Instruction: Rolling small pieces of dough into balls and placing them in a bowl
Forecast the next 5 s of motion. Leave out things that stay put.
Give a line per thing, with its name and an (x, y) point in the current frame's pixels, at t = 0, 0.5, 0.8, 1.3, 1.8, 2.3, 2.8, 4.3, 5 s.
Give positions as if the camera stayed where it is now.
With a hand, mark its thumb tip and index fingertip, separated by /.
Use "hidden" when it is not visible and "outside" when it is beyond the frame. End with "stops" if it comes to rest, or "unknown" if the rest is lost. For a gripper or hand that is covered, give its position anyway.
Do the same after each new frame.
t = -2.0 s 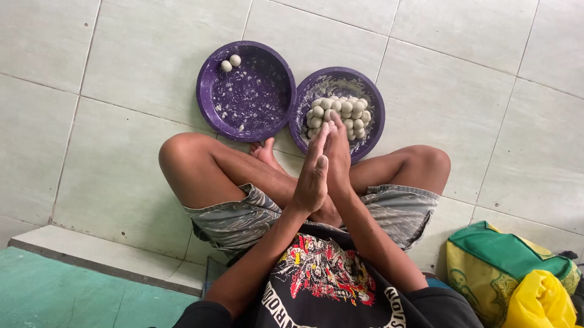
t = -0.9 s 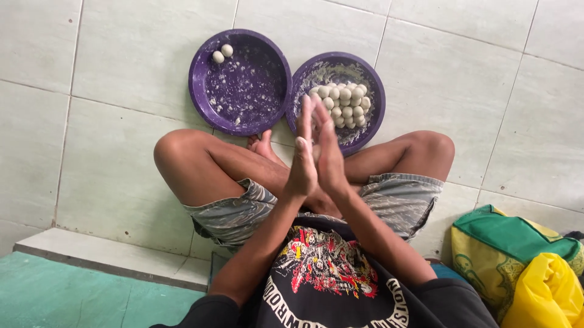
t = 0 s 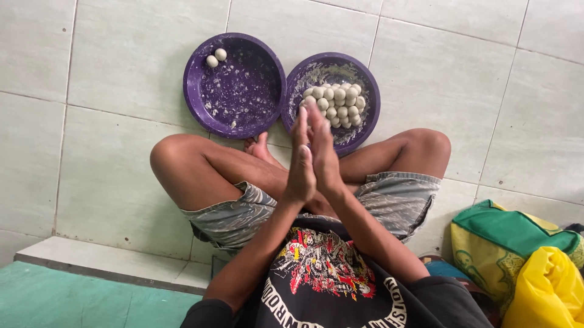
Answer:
small pale dough ball: (311, 153) (317, 148) (321, 145) (328, 140) (307, 118) (306, 117) (307, 122) (305, 129) (301, 124)
left hand: (304, 146)/(305, 109) (308, 145)/(311, 110) (315, 146)/(311, 112) (326, 142)/(335, 124) (314, 121)/(303, 99) (306, 130)/(298, 109) (303, 126)/(303, 111) (298, 122)/(316, 107) (297, 121)/(305, 114)
right hand: (316, 133)/(308, 106) (316, 125)/(307, 100) (337, 107)/(328, 86) (364, 96)/(354, 80) (303, 136)/(305, 119) (318, 115)/(316, 108) (316, 119)/(315, 112) (314, 121)/(311, 122) (307, 123)/(303, 116)

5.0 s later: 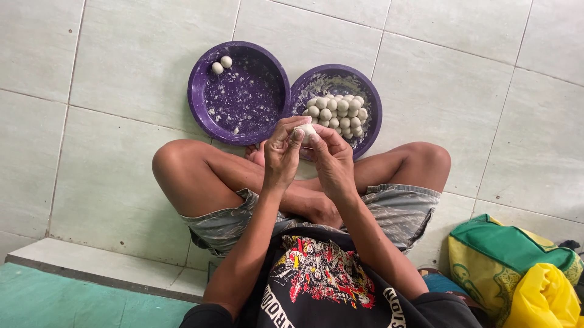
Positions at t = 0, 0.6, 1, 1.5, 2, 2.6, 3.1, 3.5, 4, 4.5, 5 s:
small pale dough ball: (306, 133) (312, 139) (341, 144) hidden hidden hidden hidden hidden hidden hidden (339, 142)
left hand: (301, 131)/(309, 124) (318, 146)/(309, 117) (304, 134)/(303, 116) (310, 129)/(314, 116) (317, 131)/(320, 120) (293, 127)/(308, 127) (299, 139)/(307, 108) (316, 147)/(330, 116) (323, 150)/(322, 114) (299, 122)/(306, 93) (308, 123)/(318, 119)
right hand: (311, 133)/(308, 125) (317, 133)/(313, 129) (348, 124)/(338, 131) (333, 133)/(352, 105) (356, 118)/(343, 105) (351, 123)/(345, 109) (347, 119)/(341, 105) (343, 116)/(330, 102) (334, 127)/(322, 112) (316, 139)/(312, 123) (344, 131)/(343, 112)

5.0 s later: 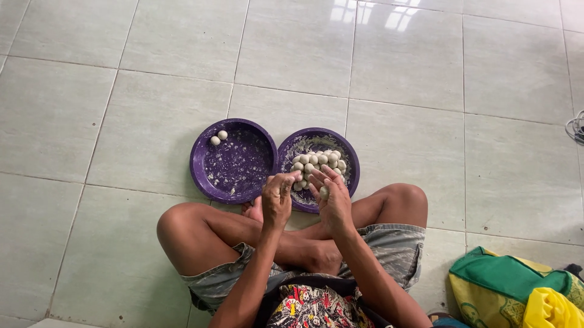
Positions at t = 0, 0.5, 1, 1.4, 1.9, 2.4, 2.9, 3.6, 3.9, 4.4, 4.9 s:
left hand: (291, 177)/(300, 173) (306, 188)/(299, 190) (300, 184)/(306, 186) (308, 188)/(300, 192) (308, 190)/(300, 200) (308, 190)/(298, 198) (298, 180)/(308, 197) (302, 174)/(307, 150) (315, 190)/(316, 161) (296, 175)/(296, 150) (304, 185)/(302, 161)
right hand: (325, 181)/(323, 165) (329, 179)/(328, 163) (328, 180)/(327, 165) (330, 180)/(330, 165) (329, 180)/(327, 165) (329, 180)/(327, 165) (327, 182)/(326, 165) (313, 186)/(307, 170) unknown

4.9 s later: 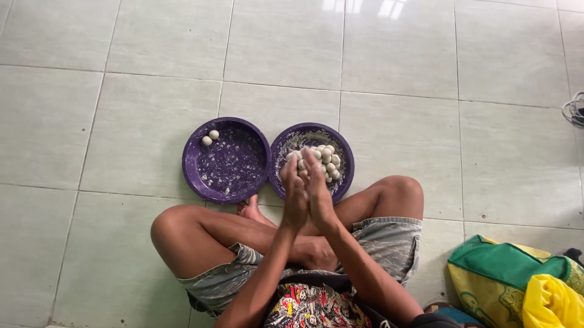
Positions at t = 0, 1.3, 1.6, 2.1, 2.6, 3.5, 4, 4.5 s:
left hand: (299, 181)/(296, 156) (294, 179)/(298, 150) (303, 183)/(302, 152) (289, 176)/(289, 147) (291, 179)/(293, 150) (295, 184)/(294, 158) (293, 180)/(291, 154) (280, 172)/(280, 145)

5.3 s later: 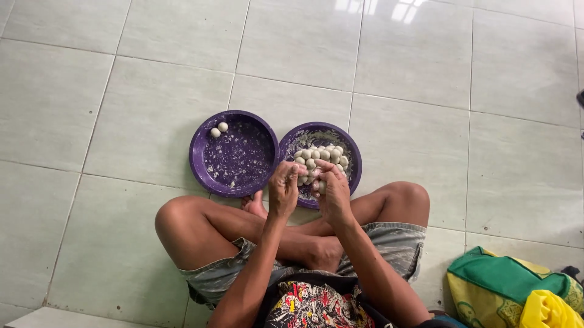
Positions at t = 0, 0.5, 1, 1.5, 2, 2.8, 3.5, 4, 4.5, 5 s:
left hand: (295, 165)/(306, 175) (274, 166)/(279, 156) (274, 170)/(280, 183) (291, 172)/(292, 150) (292, 175)/(294, 150) (292, 170)/(293, 145) (297, 175)/(297, 154) (296, 173)/(294, 152) (287, 169)/(287, 143) (296, 174)/(296, 145)
right hand: (321, 175)/(317, 162) (314, 157)/(313, 143) (310, 175)/(309, 151) (299, 181)/(294, 163) (304, 178)/(295, 165) (309, 172)/(298, 157) (314, 172)/(301, 163) (311, 164)/(294, 157) (312, 157)/(298, 143) (301, 159)/(299, 160)

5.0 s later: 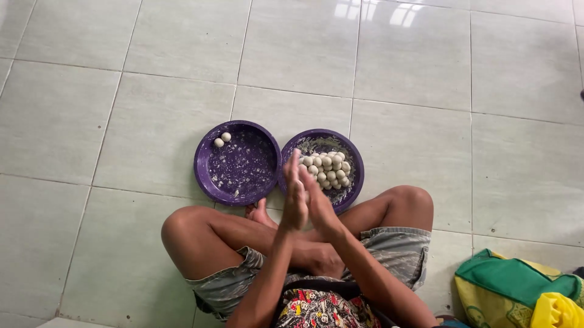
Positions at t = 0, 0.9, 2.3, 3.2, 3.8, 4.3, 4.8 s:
left hand: (296, 182)/(297, 153) (279, 177)/(284, 148) (286, 187)/(287, 157) (278, 185)/(284, 147) (296, 197)/(299, 164) (283, 186)/(286, 156) (268, 187)/(270, 165)
right hand: (301, 167)/(300, 167) (307, 183)/(296, 166) (299, 182)/(292, 162) (307, 179)/(290, 163) (327, 161)/(317, 138) (317, 165)/(309, 145) (294, 203)/(286, 195)

